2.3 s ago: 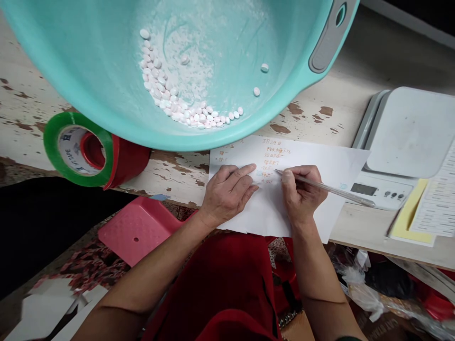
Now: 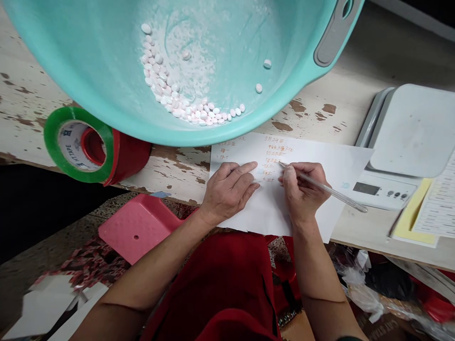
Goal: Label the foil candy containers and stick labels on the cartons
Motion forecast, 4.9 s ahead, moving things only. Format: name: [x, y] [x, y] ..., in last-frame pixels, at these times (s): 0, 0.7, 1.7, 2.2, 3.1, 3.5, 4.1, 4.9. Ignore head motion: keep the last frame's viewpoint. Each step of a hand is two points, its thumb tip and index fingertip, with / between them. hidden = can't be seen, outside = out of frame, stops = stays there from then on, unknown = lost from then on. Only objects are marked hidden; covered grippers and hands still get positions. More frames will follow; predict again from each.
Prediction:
clear pen: [323, 187] [320, 186] [319, 186] [328, 190] [331, 188] [385, 261] outside outside
white paper with handwritten notes: [281, 185] [281, 185] [281, 185] [281, 185] [281, 185] [284, 206] [290, 232] [290, 232]
left hand: [258, 184]/[253, 181] [257, 185]/[254, 181] [258, 185]/[254, 181] [258, 186]/[254, 181] [258, 185]/[253, 179] [247, 226]/[249, 216] outside/[292, 305] [292, 326]/[292, 303]
right hand: [289, 167]/[290, 170] [288, 166]/[290, 168] [286, 168]/[287, 170] [293, 168]/[295, 171] [294, 175]/[295, 181] [340, 239]/[338, 226] outside outside/[327, 310]

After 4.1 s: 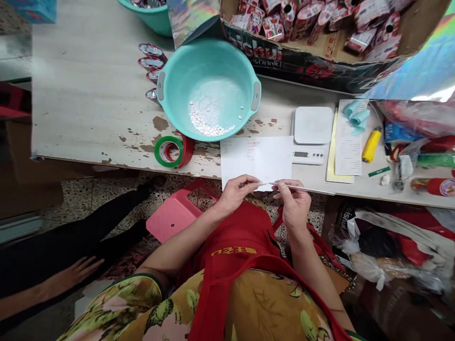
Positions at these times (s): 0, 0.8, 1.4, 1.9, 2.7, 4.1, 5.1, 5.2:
clear pen: [283, 185] [289, 188] [282, 192] [298, 169] [335, 191] outside outside outside
white paper with handwritten notes: [257, 163] [257, 163] [257, 163] [257, 164] [272, 190] outside outside outside
left hand: [260, 186]/[258, 184] [259, 189]/[261, 188] [261, 194]/[264, 195] [223, 174]/[221, 182] [226, 199]/[229, 190] [367, 141]/[346, 163] outside outside
right hand: [280, 183]/[279, 183] [273, 186]/[273, 187] [262, 193]/[263, 194] [299, 174]/[296, 170] [310, 198]/[309, 193] outside outside outside

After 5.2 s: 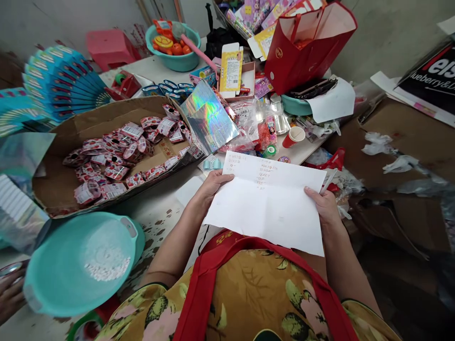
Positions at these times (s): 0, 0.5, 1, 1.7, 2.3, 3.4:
clear pen: [329, 180] [329, 189] [319, 192] [315, 188] [315, 187] hidden
white paper with handwritten notes: [269, 201] [269, 203] [267, 204] [264, 198] [265, 199] [235, 109]
right hand: [303, 188]/[304, 188] [305, 194]/[306, 193] [298, 197]/[300, 196] [295, 196]/[297, 193] [293, 195]/[296, 192] [255, 113]/[255, 113]

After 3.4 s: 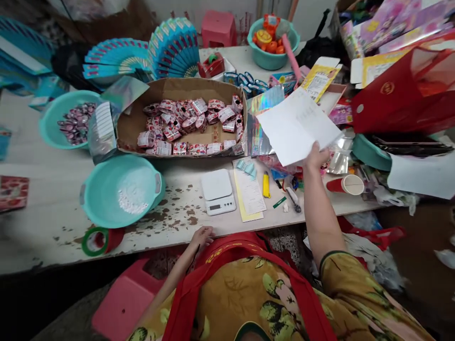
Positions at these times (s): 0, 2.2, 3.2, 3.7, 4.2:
white paper with handwritten notes: [297, 126] [266, 127] stops
stack of yellow-backed label sheets: [249, 189] [249, 189] [232, 198] [189, 223] [145, 262]
light blue label strip roll: [246, 169] [248, 184] [246, 184] [249, 191] [262, 219]
right hand: [317, 141]/[317, 141] [247, 189]/[247, 186] [250, 185]/[245, 174] [255, 188]/[249, 178] [272, 212]/[270, 209]

